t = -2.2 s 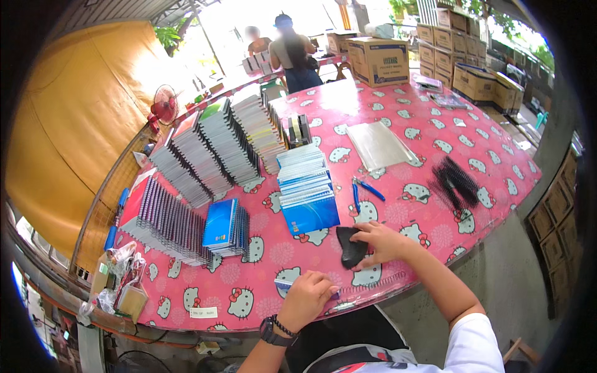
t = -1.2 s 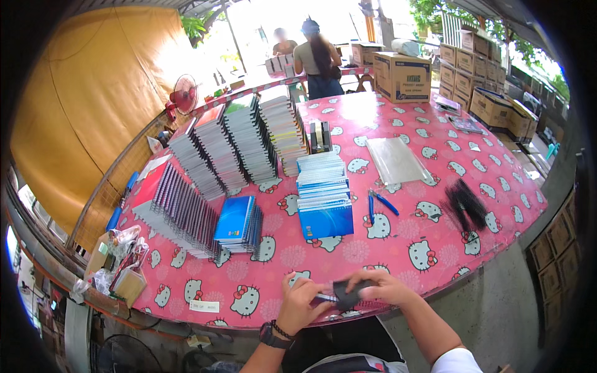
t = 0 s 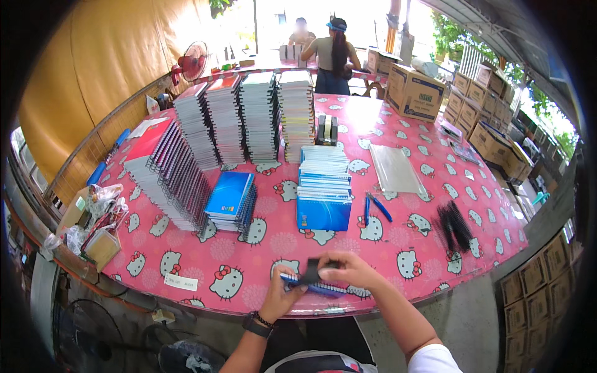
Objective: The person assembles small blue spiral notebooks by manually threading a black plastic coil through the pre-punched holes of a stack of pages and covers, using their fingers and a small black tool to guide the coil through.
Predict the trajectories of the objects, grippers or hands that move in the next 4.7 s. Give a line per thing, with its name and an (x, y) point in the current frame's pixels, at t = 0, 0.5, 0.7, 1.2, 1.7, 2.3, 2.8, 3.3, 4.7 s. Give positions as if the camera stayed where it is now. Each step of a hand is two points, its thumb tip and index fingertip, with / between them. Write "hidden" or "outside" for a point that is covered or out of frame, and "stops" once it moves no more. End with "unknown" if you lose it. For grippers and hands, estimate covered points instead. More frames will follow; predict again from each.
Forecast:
black rubber coil-guiding tool: (312, 272) (369, 248) (366, 242) stops
small blue notebook: (312, 285) (319, 281) (325, 281) (333, 276) (319, 278) (241, 191) (234, 189) (228, 192) (228, 192)
small blue notebook: (324, 214) (324, 214) (324, 214) (324, 214) (324, 214) (324, 214) (324, 214) (327, 212) (321, 275)
black plastic spiral coil: (319, 284) (319, 271) (328, 270) (335, 263) (317, 262) (249, 196) stops
left hand: (306, 287)/(291, 275) (298, 272)/(299, 267) (309, 270)/(308, 267) (325, 265)/(323, 258) (319, 261)/(315, 256) (253, 171)/(245, 166) (250, 197)/(220, 161) (318, 201)/(319, 193) (332, 277)/(339, 267)
right hand: (321, 276)/(320, 272) (367, 257)/(377, 242) (337, 272)/(341, 252) (331, 268)/(333, 255) (319, 267)/(323, 250) (389, 258)/(394, 246) (398, 261)/(403, 252) (393, 260)/(398, 252) (362, 277)/(360, 268)

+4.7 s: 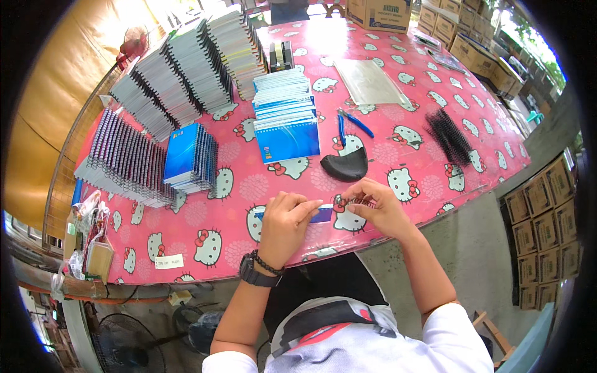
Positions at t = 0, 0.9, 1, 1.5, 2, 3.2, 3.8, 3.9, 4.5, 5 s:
black rubber coil-guiding tool: (345, 165) (345, 165) (345, 164) (338, 204) (334, 197) (303, 198) (363, 183) stops
small blue notebook: (298, 214) (295, 218) (296, 217) (303, 221) (293, 220) (304, 220) (321, 214) (321, 215) (291, 207) (179, 153)
black plastic spiral coil: (359, 203) (366, 215) (364, 220) (351, 227) (344, 227) (314, 217) (324, 203) (323, 205) (294, 194) (194, 152)
left hand: (314, 213)/(318, 201) (334, 219)/(327, 210) (335, 220)/(328, 209) (315, 230)/(305, 219) (308, 219)/(269, 187) (303, 223)/(279, 208) (304, 212)/(293, 200) (304, 212)/(294, 200) (264, 196)/(249, 184) (169, 171)/(155, 166)
right hand: (349, 207)/(345, 197) (350, 175)/(367, 144) (339, 175)/(363, 146) (350, 216)/(339, 204) (335, 205)/(327, 200) (308, 206)/(307, 191) (316, 210)/(315, 189) (315, 212)/(314, 191) (299, 209)/(305, 177) (360, 188)/(368, 166)

